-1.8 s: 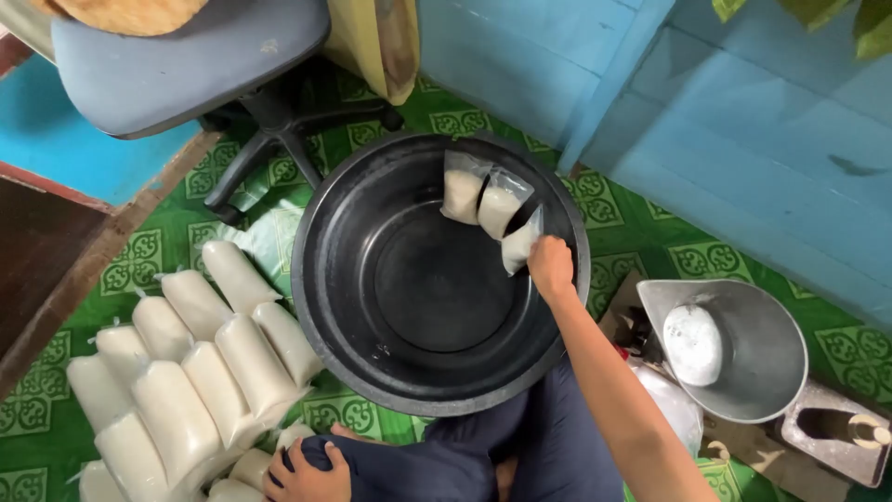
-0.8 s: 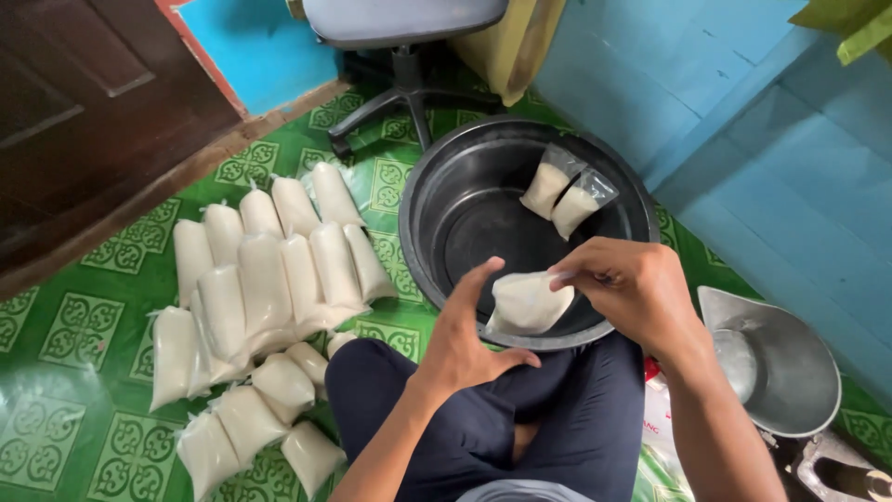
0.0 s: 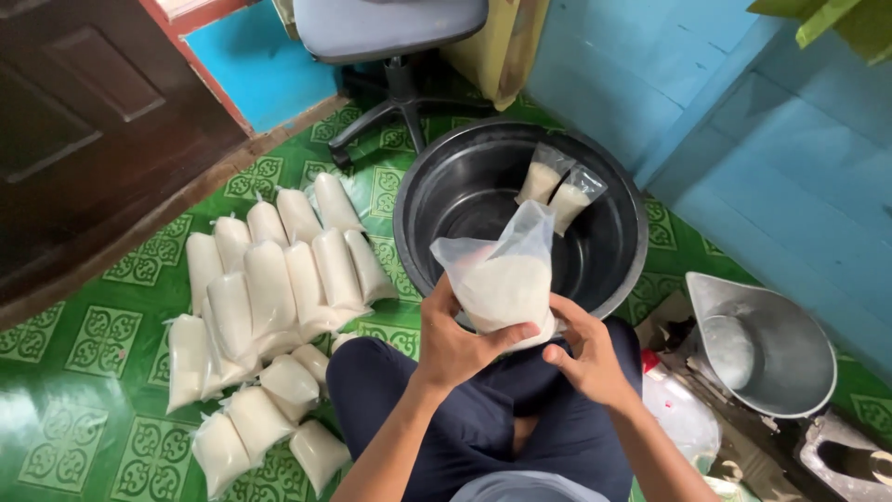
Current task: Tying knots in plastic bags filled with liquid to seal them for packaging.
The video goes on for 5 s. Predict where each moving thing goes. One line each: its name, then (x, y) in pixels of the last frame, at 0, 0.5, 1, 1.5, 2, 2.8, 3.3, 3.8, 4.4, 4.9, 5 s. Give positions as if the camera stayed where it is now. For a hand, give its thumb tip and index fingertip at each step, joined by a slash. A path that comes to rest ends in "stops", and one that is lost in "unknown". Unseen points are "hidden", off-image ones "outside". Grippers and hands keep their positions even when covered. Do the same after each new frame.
small clear plastic bag with white contents: (505, 286) (514, 291) (537, 290) (531, 303) (520, 305) (518, 335) (521, 380) (530, 393) (535, 363) (531, 376) (530, 384)
left hand: (543, 330)/(493, 253) (545, 352)/(521, 306) (546, 346)/(529, 310) (562, 365)/(525, 255) (552, 346)/(520, 279) (546, 347)/(526, 330) (535, 388)/(533, 359) (542, 409)/(539, 371) (554, 375)/(534, 349) (550, 388)/(530, 358) (549, 396)/(531, 364)
right hand: (539, 354)/(535, 296) (545, 333)/(550, 295) (561, 332)/(546, 274) (541, 336)/(538, 303) (555, 321)/(555, 223) (513, 348)/(522, 226) (526, 309)/(539, 313) (539, 330)/(560, 317) (537, 307)/(525, 255) (480, 322)/(527, 316) (485, 327)/(531, 320)

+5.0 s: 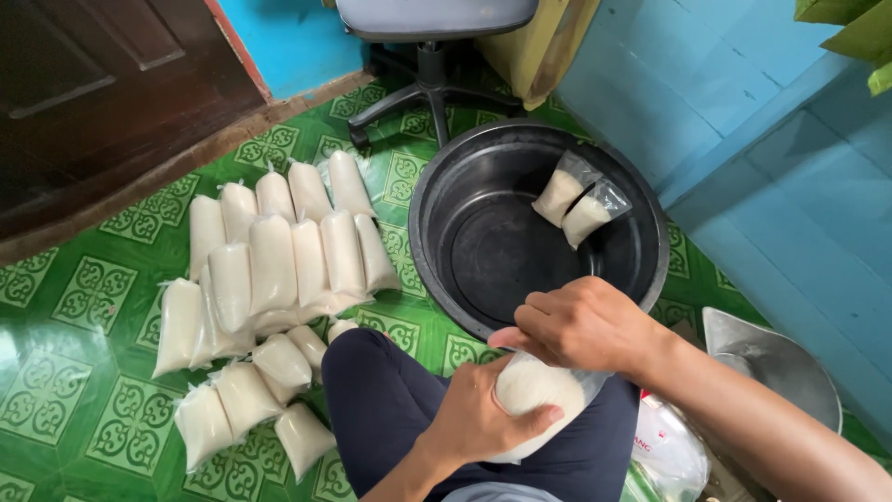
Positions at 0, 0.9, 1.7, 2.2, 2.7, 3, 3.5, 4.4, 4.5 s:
small clear plastic bag with white contents: (538, 399) (531, 362) (526, 338) (512, 326) (514, 334) (511, 336) (514, 338) stops
left hand: (556, 414)/(539, 377) (547, 381)/(530, 348) (507, 321)/(503, 324) (495, 302)/(494, 305) (526, 340)/(526, 259) (521, 330)/(506, 289) (503, 312)/(498, 310) stops
right hand: (498, 335)/(547, 333) (563, 366)/(564, 279) (553, 307)/(554, 326) (536, 314)/(541, 320) (522, 315)/(533, 316) (518, 318)/(527, 318) (531, 320)/(535, 317) (518, 334)/(528, 321) (522, 330)/(530, 325)

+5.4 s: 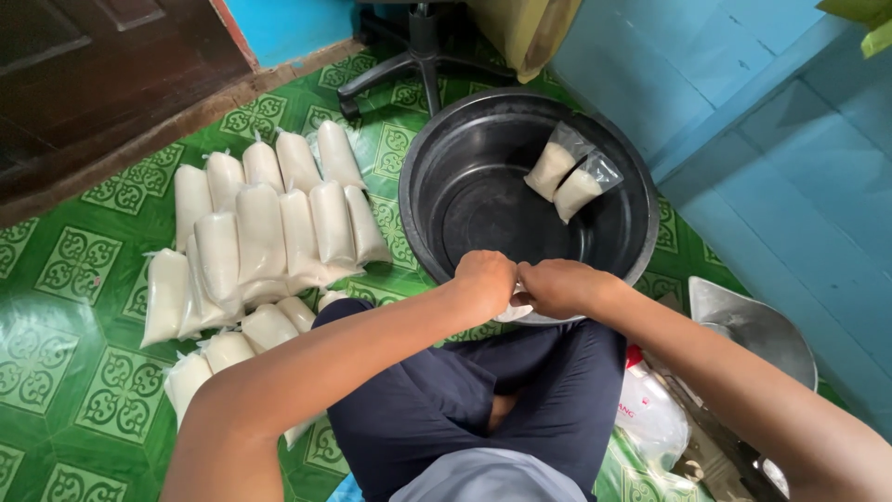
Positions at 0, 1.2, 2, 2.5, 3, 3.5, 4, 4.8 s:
small clear plastic bag with white contents: (513, 308) (515, 314) (511, 313) (507, 312) (506, 328) (516, 346) (513, 334) (523, 385)
left hand: (502, 292)/(496, 289) (495, 289)/(499, 305) (516, 314)/(488, 302) (511, 300)/(482, 301) (497, 302)/(483, 317) (483, 327)/(482, 341) (483, 334)/(489, 348) (533, 380)/(489, 400)
right hand: (521, 300)/(529, 285) (540, 306)/(535, 295) (517, 300)/(532, 302) (520, 300)/(530, 301) (527, 320)/(534, 318) (544, 333)/(549, 333) (552, 329)/(551, 334) (537, 382)/(573, 387)

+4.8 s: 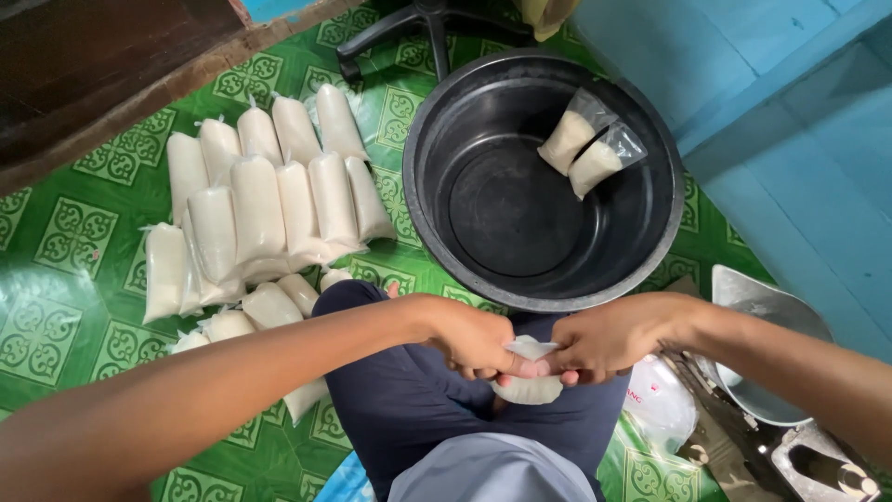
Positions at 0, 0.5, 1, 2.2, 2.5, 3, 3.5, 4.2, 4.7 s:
small clear plastic bag with white contents: (528, 375) (529, 377) (521, 354) (726, 425) (694, 458) (554, 321) (561, 333) (548, 314) (533, 284)
left hand: (539, 372)/(492, 389) (524, 343)/(509, 388) (513, 346)/(498, 355) (671, 473)/(661, 458) (612, 416)/(597, 424) (514, 289)/(502, 287) (538, 300)/(520, 313) (532, 307)/(510, 322) (549, 263)/(522, 285)
right hand: (543, 372)/(581, 380) (551, 357)/(575, 375) (553, 349)/(559, 364) unknown

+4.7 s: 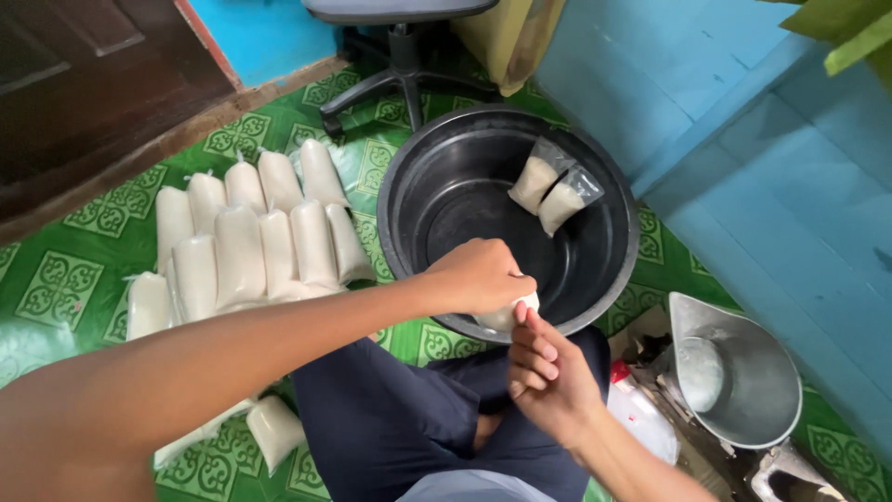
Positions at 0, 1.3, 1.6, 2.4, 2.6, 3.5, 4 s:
small clear plastic bag with white contents: (507, 311) (507, 322) (495, 323) (495, 325) (497, 323) (495, 315) (490, 319)
left hand: (519, 290)/(496, 312) (491, 309)/(473, 324) (506, 324)/(475, 331) (499, 311)/(467, 334) (501, 313)/(467, 335) (485, 311)/(483, 331) (489, 307)/(488, 316)
right hand: (535, 315)/(527, 312) (551, 305)/(544, 316) (529, 301)/(530, 314) (521, 314)/(506, 311) (526, 313)/(510, 311) (516, 302)/(525, 328) (507, 301)/(496, 315)

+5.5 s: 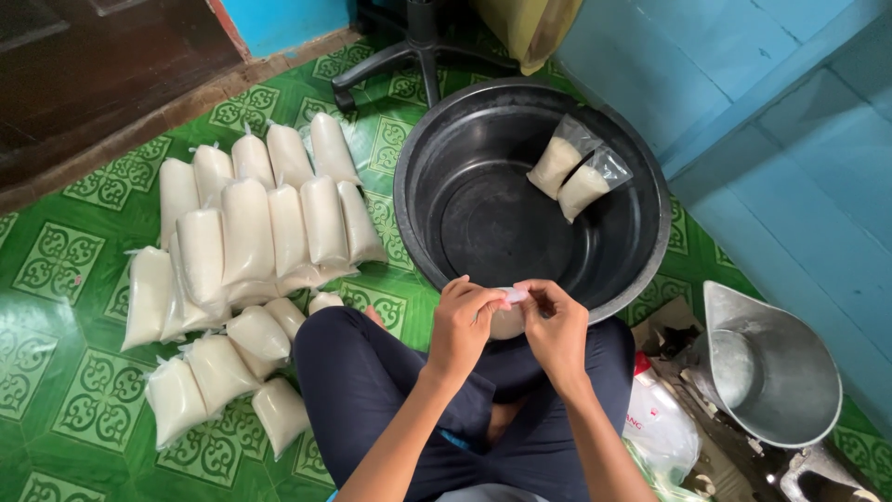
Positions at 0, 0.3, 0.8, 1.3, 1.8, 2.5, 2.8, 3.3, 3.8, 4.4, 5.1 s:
small clear plastic bag with white contents: (507, 318) (508, 317) (509, 318) (504, 316) (505, 316) (499, 319) (498, 316) (498, 314) (498, 318) (490, 319) (487, 312)
left hand: (511, 299)/(506, 296) (514, 300)/(504, 294) (511, 296)/(504, 292) (511, 301)/(494, 296) (507, 301)/(495, 301) (506, 302)/(509, 296) (506, 303)/(498, 302) (488, 289)/(485, 301) (490, 296)/(483, 297) (490, 296)/(482, 307) (487, 280)/(477, 296)
right hand: (521, 292)/(518, 292) (520, 294)/(521, 280) (526, 298)/(510, 299) (515, 295)/(512, 285) (521, 305)/(511, 308) (509, 312)/(509, 311) (508, 306)/(512, 312) (509, 312)/(510, 325) (517, 315)/(517, 312) (499, 318)/(505, 313) (500, 309)/(501, 317)

